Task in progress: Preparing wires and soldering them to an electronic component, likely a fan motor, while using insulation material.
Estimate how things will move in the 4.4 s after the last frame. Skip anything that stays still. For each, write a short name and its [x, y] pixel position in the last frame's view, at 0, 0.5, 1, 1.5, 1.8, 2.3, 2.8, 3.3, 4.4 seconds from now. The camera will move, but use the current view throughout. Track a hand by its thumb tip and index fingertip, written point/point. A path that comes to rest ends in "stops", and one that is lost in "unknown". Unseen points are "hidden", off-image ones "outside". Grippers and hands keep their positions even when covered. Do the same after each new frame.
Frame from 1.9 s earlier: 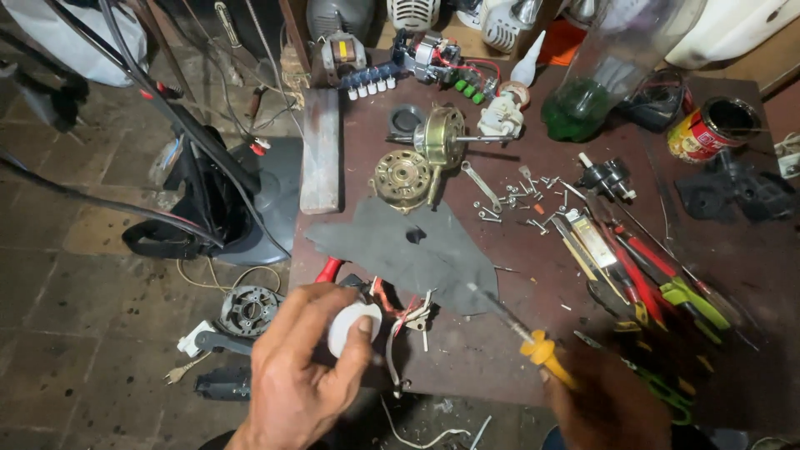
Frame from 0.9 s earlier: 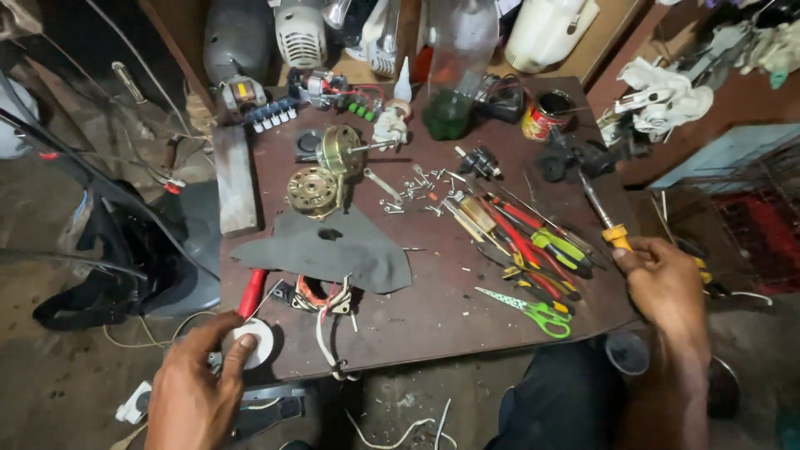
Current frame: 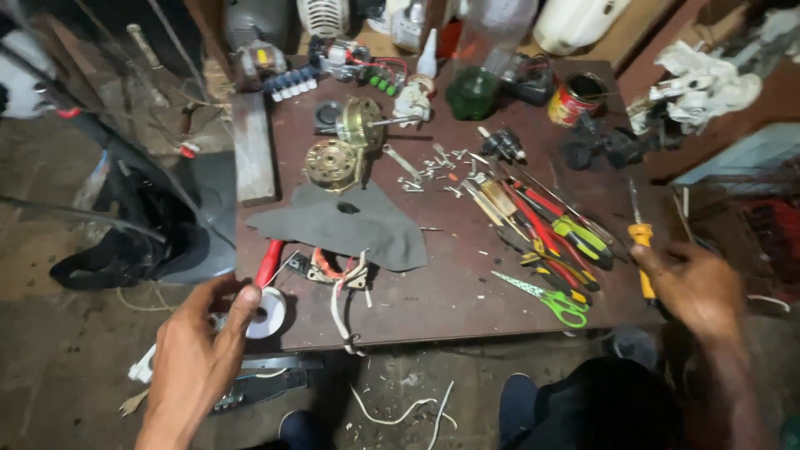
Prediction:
left hand: [252, 288]/[237, 282] [278, 261]/[271, 245] [319, 267]/[333, 241] [318, 270]/[333, 243] [300, 255]/[306, 236] [241, 260]/[249, 250] [225, 251]/[234, 244] [233, 248]/[246, 243] [291, 275]/[286, 260]
right hand: [634, 248]/[666, 253] [430, 254]/[428, 227] [392, 235]/[391, 221] [550, 251]/[547, 245] [505, 314]/[498, 310] [481, 260]/[463, 256] [566, 167]/[562, 157] [542, 184]/[540, 180] [527, 186]/[531, 187]

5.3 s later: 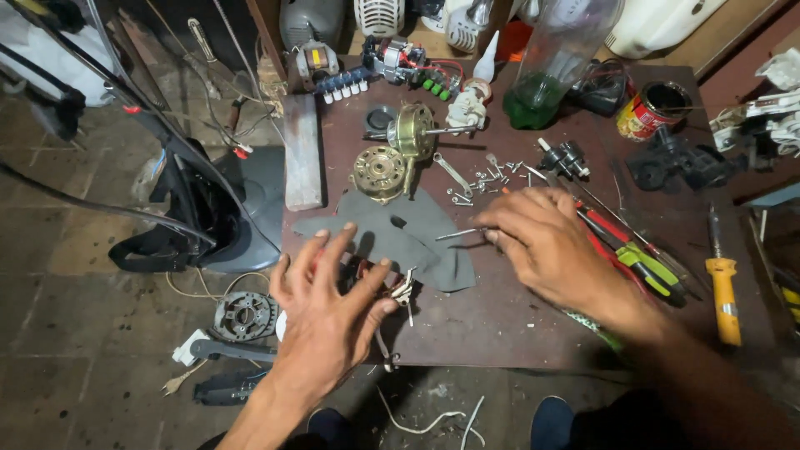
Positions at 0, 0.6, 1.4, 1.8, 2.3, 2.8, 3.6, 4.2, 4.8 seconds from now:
thin red tester screwdriver: [481, 230] [441, 244] [447, 242] [447, 252] [446, 252] [447, 256] [467, 265] [450, 280] [451, 272]
left hand: [400, 309]/[391, 269] [374, 279]/[379, 252] [381, 280]/[379, 252] [381, 281]/[379, 253] [381, 280]/[379, 253] stops
right hand: [493, 236]/[478, 224] [445, 241]/[434, 244] [453, 240]/[440, 242] [454, 249]/[443, 250] [458, 248]/[443, 250] [461, 250]/[444, 254] [449, 285]/[441, 267] [417, 282]/[413, 275] [419, 290]/[431, 271]

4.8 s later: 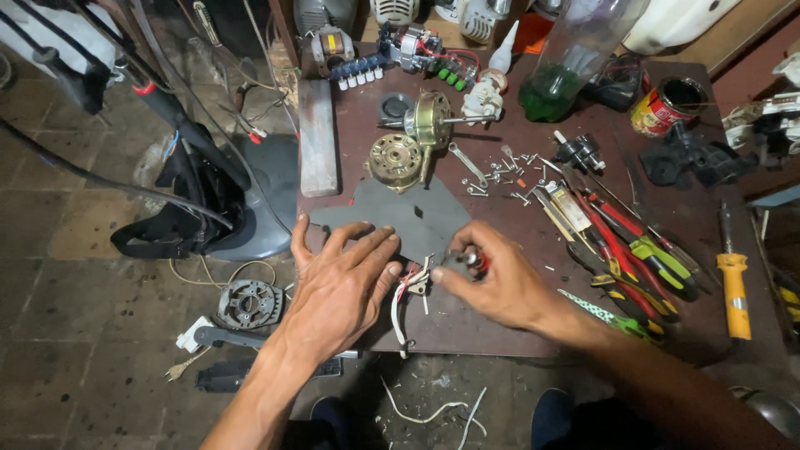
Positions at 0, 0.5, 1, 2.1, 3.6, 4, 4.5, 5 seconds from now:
yellow-handled soldering iron: [731, 262] [731, 262] [731, 262] [731, 262] [731, 262] [731, 262] [735, 267] [626, 319]
thin red tester screwdriver: [470, 260] [462, 258] [453, 257] hidden hidden hidden [549, 293] [549, 293]
left hand: [399, 266]/[397, 244] [399, 267]/[397, 243] [399, 268]/[397, 244] [397, 268]/[395, 244] [385, 277]/[379, 250] [379, 280]/[375, 248] [294, 274]/[287, 251] [268, 320]/[262, 289]
right hand: [438, 277]/[449, 259] [457, 265]/[467, 264] [433, 268]/[456, 258] [446, 282]/[462, 271] [463, 258]/[472, 234] [491, 268]/[493, 233] [719, 289]/[754, 308] [642, 369]/[631, 347]

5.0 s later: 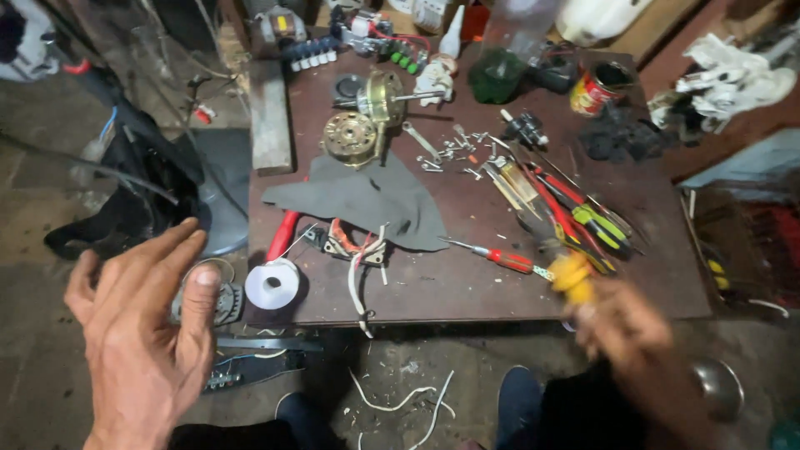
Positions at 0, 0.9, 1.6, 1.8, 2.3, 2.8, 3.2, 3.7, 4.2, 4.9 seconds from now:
yellow-handled soldering iron: [569, 271] [498, 304] [492, 292] stops
left hand: [211, 268]/[205, 241] [226, 291]/[217, 257] [273, 301]/[246, 249] [274, 303]/[247, 250] [273, 306]/[247, 253] [274, 306]/[246, 255] [273, 307]/[248, 256] [273, 308]/[248, 257] [275, 308]/[247, 255] [292, 308]/[257, 256]
right hand: [584, 313]/[575, 296] [520, 333]/[514, 306] [513, 318]/[505, 298] [512, 316]/[506, 299] [514, 315]/[505, 297] [513, 316]/[505, 299] [513, 317]/[505, 298] [517, 320]/[513, 298] stops

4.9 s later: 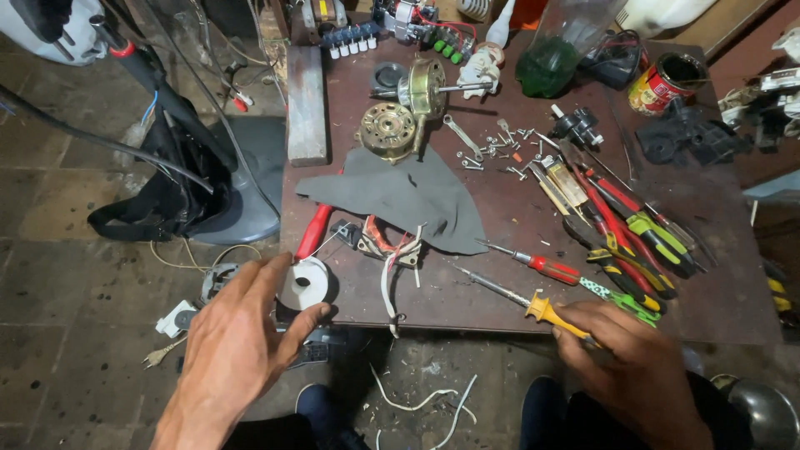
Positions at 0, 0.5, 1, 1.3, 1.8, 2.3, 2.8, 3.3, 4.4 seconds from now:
white solder wire spool: [302, 284] [302, 284] [302, 284] [302, 284] [302, 284] [302, 284] [302, 284] [302, 284] [367, 304]
yellow-handled soldering iron: [540, 307] [543, 307] [526, 275] [509, 273] [507, 271] [507, 272] [508, 271] [510, 272] [517, 276]
left hand: [322, 310]/[289, 253] [318, 310]/[281, 250] [321, 314]/[289, 258] [320, 313]/[288, 254] [319, 313]/[287, 255] [319, 313]/[287, 255] [318, 313]/[286, 255] [318, 313]/[287, 256] [397, 322]/[353, 284]
right hand: [560, 336]/[557, 315] [562, 337]/[562, 314] [544, 296]/[547, 277] [526, 297]/[526, 274] [526, 295]/[526, 274] [526, 295]/[524, 272] [525, 296]/[522, 272] [528, 295]/[524, 273] [526, 302]/[537, 283]

